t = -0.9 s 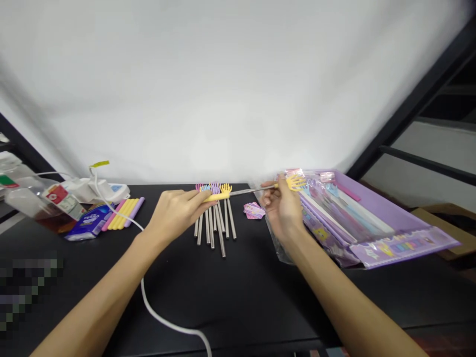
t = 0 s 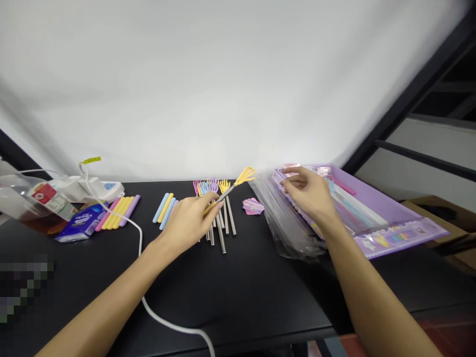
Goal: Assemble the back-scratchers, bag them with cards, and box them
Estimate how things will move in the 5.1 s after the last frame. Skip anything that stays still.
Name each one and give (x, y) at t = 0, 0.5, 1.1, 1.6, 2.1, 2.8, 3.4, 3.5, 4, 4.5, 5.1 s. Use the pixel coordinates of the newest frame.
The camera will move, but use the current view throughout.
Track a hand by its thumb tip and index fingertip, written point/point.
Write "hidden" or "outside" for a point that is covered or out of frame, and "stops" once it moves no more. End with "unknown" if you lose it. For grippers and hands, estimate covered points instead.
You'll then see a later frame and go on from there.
yellow back-scratcher with yellow handle: (223, 195) (233, 204) (232, 201) (220, 197) (246, 184) (262, 206) (250, 201) (248, 201) (217, 209) (208, 202) (205, 195)
clear plastic sleeve bag: hidden hidden hidden (207, 198) (221, 216) (190, 191) (207, 199) (208, 200) (200, 197) (187, 185) (201, 192)
left hand: (221, 204)/(219, 203) (229, 212)/(226, 211) (229, 208)/(227, 212) (223, 194)/(233, 198) (216, 196)/(206, 183) (197, 183)/(177, 167) (208, 189)/(189, 173) (210, 191)/(190, 174) (216, 196)/(195, 172) (208, 192)/(190, 171) (225, 204)/(219, 186)
right hand: (279, 185)/(278, 175) (286, 203)/(279, 196) (289, 198)/(282, 191) (227, 224)/(215, 223) (236, 198)/(236, 203) (271, 204)/(271, 207) (261, 200)/(261, 204) (259, 199)/(258, 204) (228, 217)/(237, 214) (248, 231)/(245, 217) (242, 242)/(247, 218)

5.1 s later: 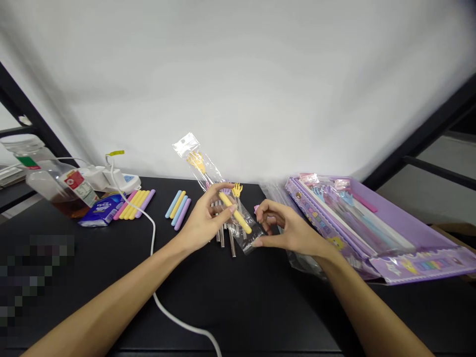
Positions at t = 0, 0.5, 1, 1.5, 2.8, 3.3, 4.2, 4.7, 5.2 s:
yellow back-scratcher with yellow handle: (220, 195) (226, 199) (232, 196) (241, 247) (244, 296) stops
clear plastic sleeve bag: (217, 192) (224, 199) (226, 187) (241, 247) (243, 283) stops
left hand: (240, 207)/(235, 188) (246, 210)/(238, 199) (252, 237)/(247, 200) (219, 190)/(207, 180) (233, 204)/(228, 210) (246, 218)/(246, 202) (249, 226)/(247, 204) stops
right hand: (255, 247)/(261, 224) (251, 239)/(254, 237) (247, 237)/(251, 225) (270, 297)/(274, 279) (263, 217)/(262, 210) (263, 218)/(261, 203) (261, 215)/(262, 205) (262, 213)/(262, 199) (259, 208)/(261, 200)

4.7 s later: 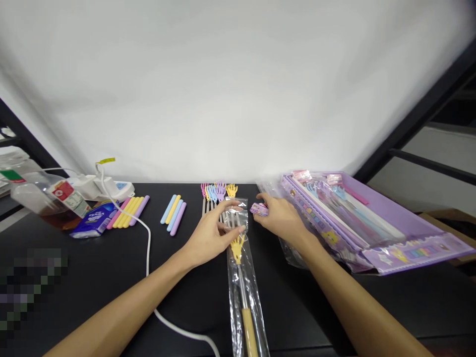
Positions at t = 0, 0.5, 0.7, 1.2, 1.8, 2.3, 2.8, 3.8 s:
small purple label card: hidden hidden hidden (267, 199) (244, 199) stops
left hand: (246, 228)/(243, 206) (245, 229)/(243, 205) (244, 230)/(243, 206) (244, 228)/(243, 202) (242, 227)/(236, 198) (244, 227)/(237, 196) (243, 227)/(232, 188) (241, 226)/(238, 199)
right hand: (257, 212)/(257, 199) (255, 208)/(257, 199) (253, 208)/(256, 200) (256, 198)/(261, 192) (250, 193)/(243, 187) (242, 200)/(237, 182) (240, 203)/(247, 197) (257, 198)/(247, 196)

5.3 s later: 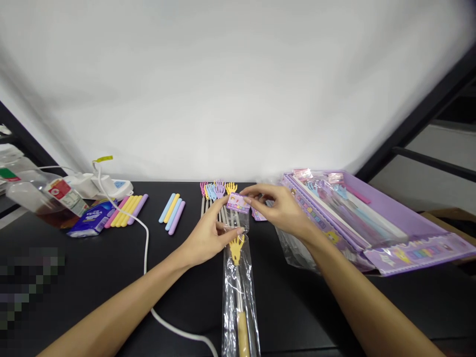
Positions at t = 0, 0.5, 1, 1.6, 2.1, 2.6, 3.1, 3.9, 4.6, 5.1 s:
yellow back-scratcher with yellow handle: (240, 301) (240, 302) (240, 302) (240, 302) (241, 301) (241, 300) (241, 297) (255, 278) (363, 187) (352, 209)
clear plastic sleeve bag: (239, 285) (239, 285) (239, 285) (239, 285) (240, 286) (240, 284) (240, 282) (252, 271) (357, 181) (350, 206)
small purple label card: (239, 203) (239, 204) (240, 204) (240, 204) (236, 216) (236, 217) (235, 215) (223, 202) (329, 139) hidden
left hand: (245, 228)/(232, 196) (245, 229)/(233, 196) (245, 230)/(232, 197) (246, 232)/(231, 195) (245, 231)/(235, 194) (243, 229)/(236, 192) (241, 227)/(231, 184) (231, 208)/(218, 174) (307, 196)/(307, 182) (330, 213)/(330, 202)
right hand: (247, 199)/(239, 197) (247, 198)/(238, 198) (247, 197)/(239, 197) (247, 197)/(241, 196) (241, 209)/(235, 207) (241, 211)/(235, 210) (242, 194)/(253, 198) (241, 211)/(253, 212) (347, 183)/(358, 184) (349, 206)/(351, 205)

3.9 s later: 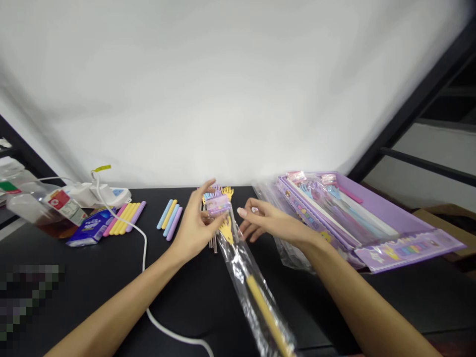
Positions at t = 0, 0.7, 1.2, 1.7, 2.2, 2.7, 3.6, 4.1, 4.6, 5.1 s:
yellow back-scratcher with yellow handle: (250, 280) (351, 187) (345, 208) stops
clear plastic sleeve bag: (247, 273) (346, 182) (342, 205) stops
small purple label card: (218, 206) (318, 143) hidden hidden hidden hidden hidden hidden hidden hidden
left hand: (226, 212)/(212, 179) (299, 197)/(299, 184) (321, 213)/(321, 202) (260, 219)/(262, 210) (258, 215)/(259, 207) (217, 217)/(214, 208) (190, 208)/(193, 200) (167, 210)/(176, 204) (165, 209)/(176, 198) (195, 213)/(204, 195)
right hand: (235, 215)/(248, 216) (337, 184)/(347, 184) (342, 206)/(343, 204) (285, 189)/(281, 191) (269, 209)/(267, 205) (236, 220)/(237, 216) (235, 221)/(240, 210) (234, 224)/(239, 211) (235, 222)/(239, 210) (236, 220)/(242, 209)

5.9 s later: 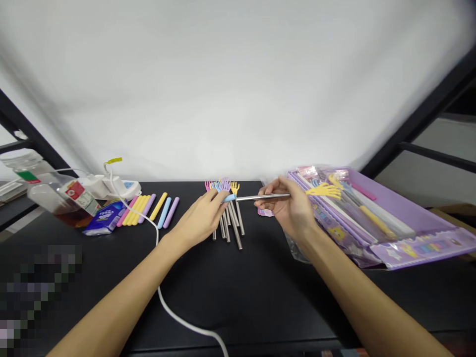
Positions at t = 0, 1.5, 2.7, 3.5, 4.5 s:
metal rod with yellow claw: (286, 195) (272, 202) (276, 200) (278, 199) (294, 195)
light blue handle grip: (225, 200) (199, 212) stops
yellow handle grip: (158, 206) hidden (215, 200) hidden (237, 202)
left hand: (227, 203)/(231, 199) (173, 198)/(177, 194) (212, 204)/(222, 189) (189, 204)/(203, 187) (233, 207)/(237, 200)
right hand: (275, 174)/(270, 193) (262, 184)/(257, 202) (264, 181)/(261, 198) (266, 180)/(263, 198) (290, 171)/(280, 193)

